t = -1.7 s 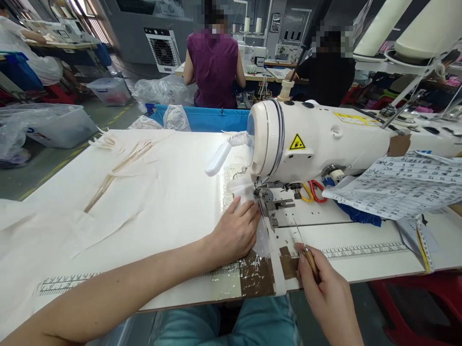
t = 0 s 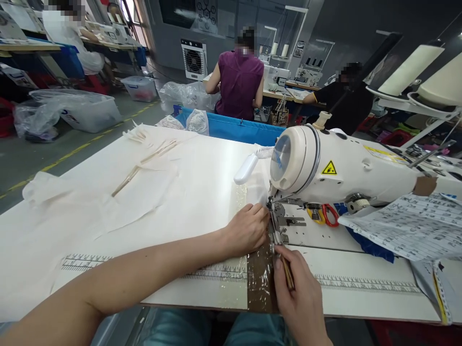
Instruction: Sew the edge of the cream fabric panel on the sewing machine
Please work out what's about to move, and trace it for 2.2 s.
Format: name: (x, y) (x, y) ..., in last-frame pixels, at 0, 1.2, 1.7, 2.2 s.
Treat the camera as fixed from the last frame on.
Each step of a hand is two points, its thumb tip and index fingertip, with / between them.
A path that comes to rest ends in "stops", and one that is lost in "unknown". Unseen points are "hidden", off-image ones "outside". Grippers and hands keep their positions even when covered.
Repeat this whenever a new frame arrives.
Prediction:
wooden-handled awl: (284, 261) (273, 257) (248, 262) (218, 268)
cream fabric panel: (144, 197) (144, 197) (142, 204) (163, 242)
left hand: (266, 230)/(267, 218) (258, 220)/(266, 213) (137, 228)/(140, 214) (160, 292)/(160, 295)
right hand: (280, 261)/(274, 250) (268, 263)/(266, 245) unknown

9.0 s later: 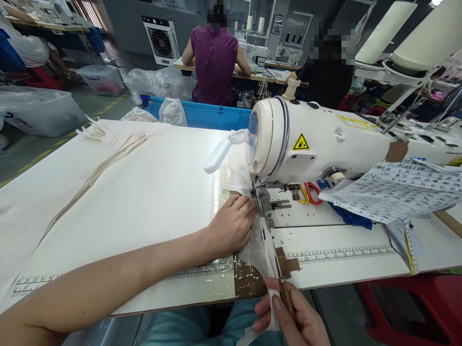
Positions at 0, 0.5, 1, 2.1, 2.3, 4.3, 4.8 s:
wooden-handled awl: hidden hidden (270, 285) (264, 223) (264, 223) hidden (295, 276)
cream fabric panel: (258, 252) (265, 252) (251, 262) (254, 234) (254, 233) (263, 279) (263, 270)
left hand: (252, 224)/(257, 211) (249, 215)/(255, 207) (251, 199)/(250, 202) (250, 197)/(250, 200) (251, 197)/(249, 201) (239, 213)/(256, 206) (243, 205)/(257, 207)

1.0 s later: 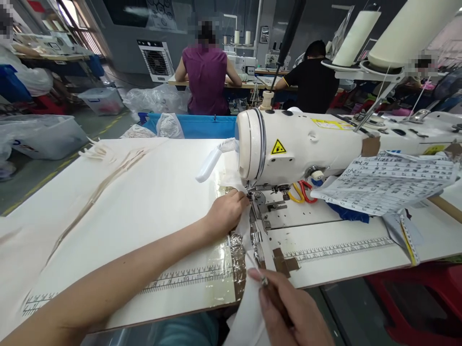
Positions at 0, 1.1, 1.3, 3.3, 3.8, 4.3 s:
wooden-handled awl: (266, 284) (260, 225) (260, 225) hidden (293, 274) (283, 254)
cream fabric panel: (249, 264) (251, 236) (251, 235) (263, 281) (262, 271) (258, 261)
left hand: (246, 202)/(246, 206) (245, 201)/(246, 204) (246, 201)/(245, 205) (236, 217)/(252, 209) (239, 209)/(253, 210) (241, 210)/(252, 209)
right hand: (266, 281)/(254, 262) (265, 231)/(258, 219) (265, 230)/(259, 219) unknown

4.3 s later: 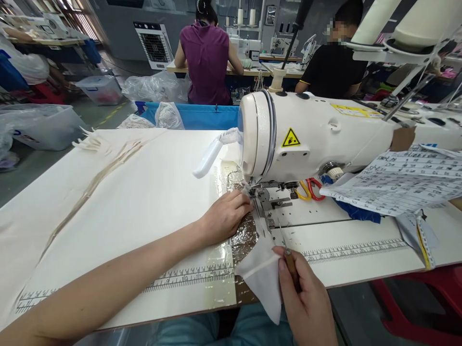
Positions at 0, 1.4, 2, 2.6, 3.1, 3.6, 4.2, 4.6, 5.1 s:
wooden-handled awl: (289, 258) (241, 255) (264, 226) (265, 223) (264, 222) (266, 224) (264, 223) (263, 221) (283, 286)
cream fabric panel: (261, 264) (234, 263) (247, 233) (247, 231) (247, 231) (248, 230) (247, 230) (247, 231) (254, 260)
left hand: (243, 208)/(255, 208) (249, 202)/(248, 208) (246, 198)/(247, 203) (247, 198)/(248, 202) (249, 198)/(248, 203) (249, 198)/(247, 202) (250, 197)/(248, 201) (249, 198)/(249, 203) (245, 212)/(254, 209)
right hand: (282, 260)/(273, 250) (248, 259)/(234, 240) (269, 232)/(264, 221) (269, 231)/(263, 220) (268, 229)/(262, 218) (271, 229)/(264, 218) (269, 229)/(262, 218) (266, 226)/(262, 216) (284, 289)/(276, 272)

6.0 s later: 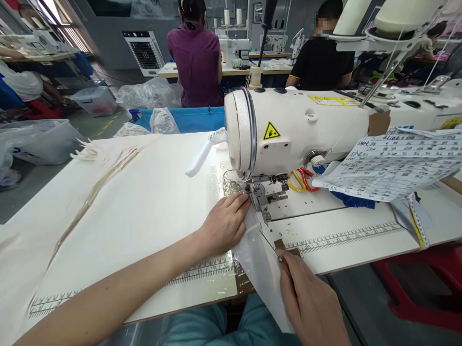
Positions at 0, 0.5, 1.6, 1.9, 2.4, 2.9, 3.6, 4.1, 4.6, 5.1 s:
wooden-handled awl: (282, 261) (276, 250) (260, 229) (262, 243) (290, 249) (306, 247) (307, 245) (291, 237) (250, 229) (251, 218)
cream fabric panel: (256, 254) (261, 253) (246, 229) (247, 236) (245, 211) (238, 198) (233, 188) (231, 178) stops
left hand: (246, 218)/(253, 201) (248, 224)/(254, 205) (238, 207)/(247, 197) (247, 218)/(251, 205) (254, 224)/(253, 206) (251, 229)/(253, 210) (251, 229)/(254, 209) (248, 217)/(249, 202) (244, 214)/(246, 207) (242, 210)/(247, 199)
right hand: (286, 269)/(277, 253) (281, 258)/(271, 240) (266, 237)/(256, 225) (267, 247)/(257, 234) (286, 253)/(279, 238) (296, 247)/(291, 237) (296, 246)/(292, 235) (287, 242)/(287, 227) (246, 229)/(242, 219) (246, 226)/(244, 214)

